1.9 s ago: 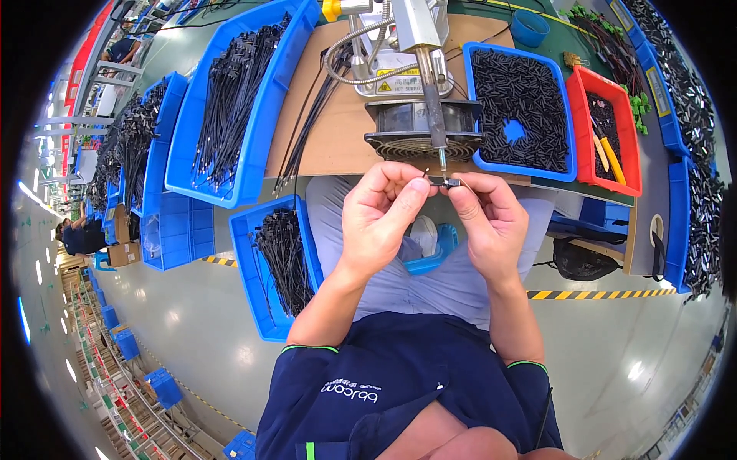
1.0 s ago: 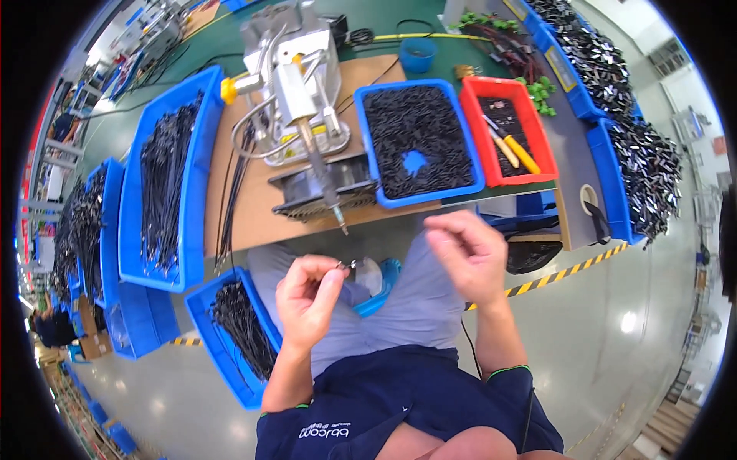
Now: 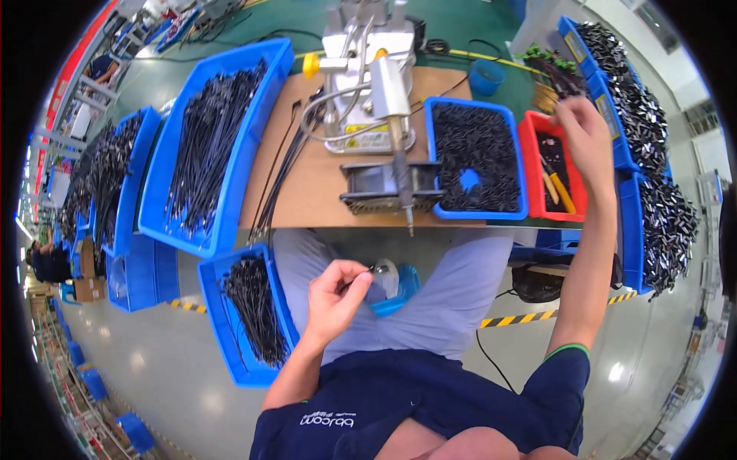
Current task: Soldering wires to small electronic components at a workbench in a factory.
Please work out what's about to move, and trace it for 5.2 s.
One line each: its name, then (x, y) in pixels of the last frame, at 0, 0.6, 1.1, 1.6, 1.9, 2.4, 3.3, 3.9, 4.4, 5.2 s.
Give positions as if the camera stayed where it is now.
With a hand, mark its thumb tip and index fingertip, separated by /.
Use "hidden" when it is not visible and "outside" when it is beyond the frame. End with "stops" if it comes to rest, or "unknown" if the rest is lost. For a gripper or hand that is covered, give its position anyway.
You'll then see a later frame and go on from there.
brass bristle cleaning brush: (546, 100) (418, 226) (423, 240) (430, 238) (428, 237) (425, 246) (412, 239) (440, 238) (455, 238) (518, 101)
right hand: (556, 107)/(553, 110) (434, 244)/(436, 252) (440, 262)/(441, 267) (446, 257)/(449, 263) (440, 260)/(443, 266) (439, 267)/(441, 271) (424, 259)/(423, 268) (459, 260)/(457, 270) (469, 257)/(469, 266) (534, 94)/(541, 91)

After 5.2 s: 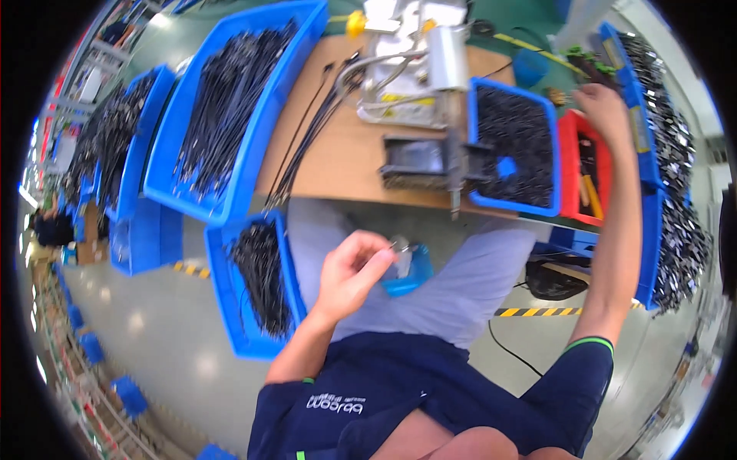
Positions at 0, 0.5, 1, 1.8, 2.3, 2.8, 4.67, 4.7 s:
black cable with small connector: (394, 247) (439, 255) (454, 261) (444, 265) (436, 257) (432, 254) (439, 234) (439, 234)
short piece of solder wire: hidden hidden hidden hidden (467, 261) (462, 258) (449, 247) (449, 247)
left hand: (384, 255)/(384, 252) (419, 251)/(423, 247) (439, 270)/(438, 258) (431, 264)/(429, 262) (429, 260)/(422, 258) (422, 259)/(416, 257) (429, 242)/(426, 239) (429, 242)/(426, 239)
right hand: (574, 93)/(581, 91) (489, 273)/(495, 246) (458, 270)/(465, 253) (448, 270)/(452, 255) (440, 262)/(443, 249) (435, 261)/(439, 246) (449, 254)/(462, 257) (450, 254)/(462, 257)

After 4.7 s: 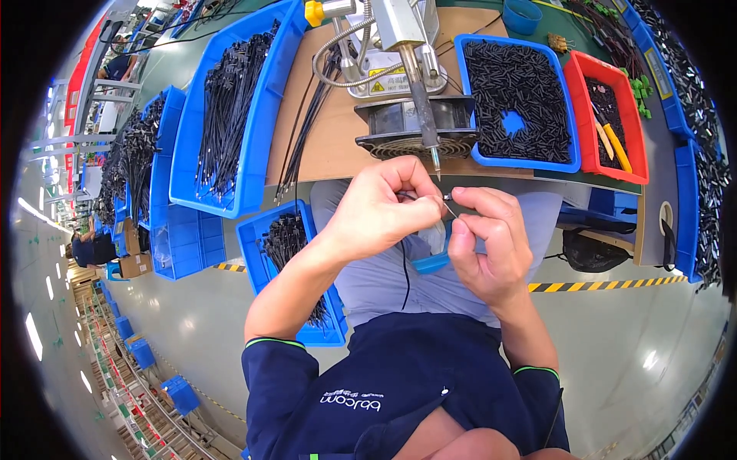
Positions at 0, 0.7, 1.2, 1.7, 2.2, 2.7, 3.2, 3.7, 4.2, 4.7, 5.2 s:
black cable with small connector: (440, 198) (441, 193) (439, 187) (437, 184) (438, 181) (438, 179) (437, 178) (438, 178) (437, 179) (438, 189) (445, 207)
short piece of solder wire: (451, 212) (452, 202) (448, 195) (447, 192) (448, 189) (447, 187) (446, 186) (446, 189) (445, 191) (446, 201) (472, 188)
left hand: (431, 208)/(428, 204) (431, 203)/(426, 200) (427, 197)/(422, 194) (429, 194)/(420, 192) (430, 190)/(423, 188) (429, 188)/(423, 187) (426, 189)/(420, 189) (425, 189)/(420, 188) (426, 190)/(421, 187) (427, 200)/(423, 199) (433, 211)/(431, 209)
right hand: (455, 219)/(465, 221) (452, 211)/(462, 213) (450, 205)/(460, 205) (449, 204)/(457, 205) (449, 201)/(460, 203) (450, 199)/(459, 201) (448, 198)/(458, 200) (450, 201)/(460, 203) (449, 203)/(459, 206) (449, 210)/(459, 213) (460, 213)/(460, 193)

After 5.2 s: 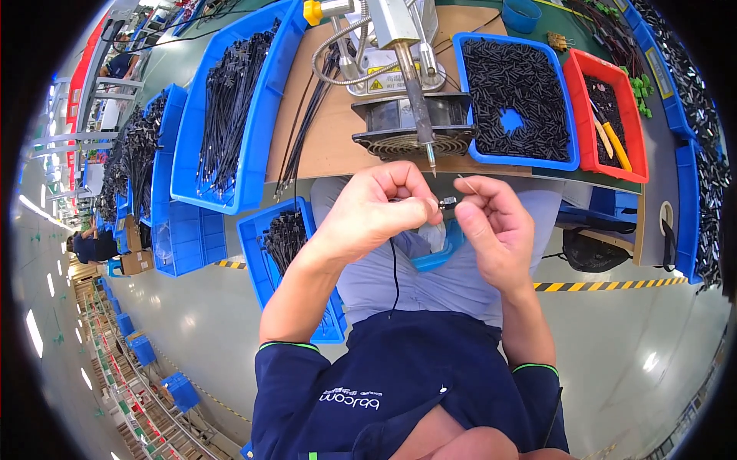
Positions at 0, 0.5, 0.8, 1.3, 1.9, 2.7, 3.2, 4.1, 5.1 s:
black cable with small connector: (441, 204) (444, 205) (444, 200) (436, 183) (435, 178) (435, 181) (437, 203) (444, 236) (430, 246)
left hand: (428, 207)/(427, 205) (430, 215)/(428, 205) (431, 212)/(425, 197) (420, 195)/(416, 183) (418, 188)/(414, 178) (418, 191)/(416, 181) (420, 211)/(420, 202) (436, 261)/(429, 242) (404, 227)/(414, 219)
right hand: (456, 210)/(456, 190) (456, 216)/(454, 200) (452, 213)/(451, 194) (442, 195)/(445, 175) (440, 192)/(444, 171) (440, 193)/(445, 172) (440, 213)/(446, 191) (451, 252)/(445, 222) (612, 127)/(617, 125)

